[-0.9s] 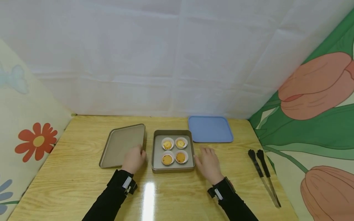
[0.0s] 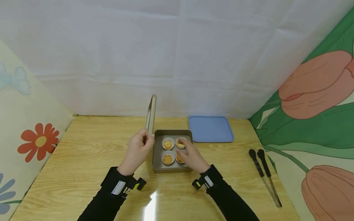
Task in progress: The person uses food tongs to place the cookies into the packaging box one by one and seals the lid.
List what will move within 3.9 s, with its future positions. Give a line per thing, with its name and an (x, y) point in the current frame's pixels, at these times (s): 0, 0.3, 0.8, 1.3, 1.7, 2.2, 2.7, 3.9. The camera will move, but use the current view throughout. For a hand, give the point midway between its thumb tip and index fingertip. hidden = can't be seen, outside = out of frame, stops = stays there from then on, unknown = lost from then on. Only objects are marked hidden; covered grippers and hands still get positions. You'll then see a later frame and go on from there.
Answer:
square metal tin lid: (151, 118) (166, 117) (176, 130) (177, 134) (176, 138) (175, 145) (174, 147) (173, 148)
left hand: (146, 140) (157, 142) (156, 143) (149, 131) (149, 135) (149, 143) (148, 145) (148, 146)
right hand: (172, 144) (172, 138) (182, 135) (192, 131) (190, 133) (187, 140) (185, 143) (185, 144)

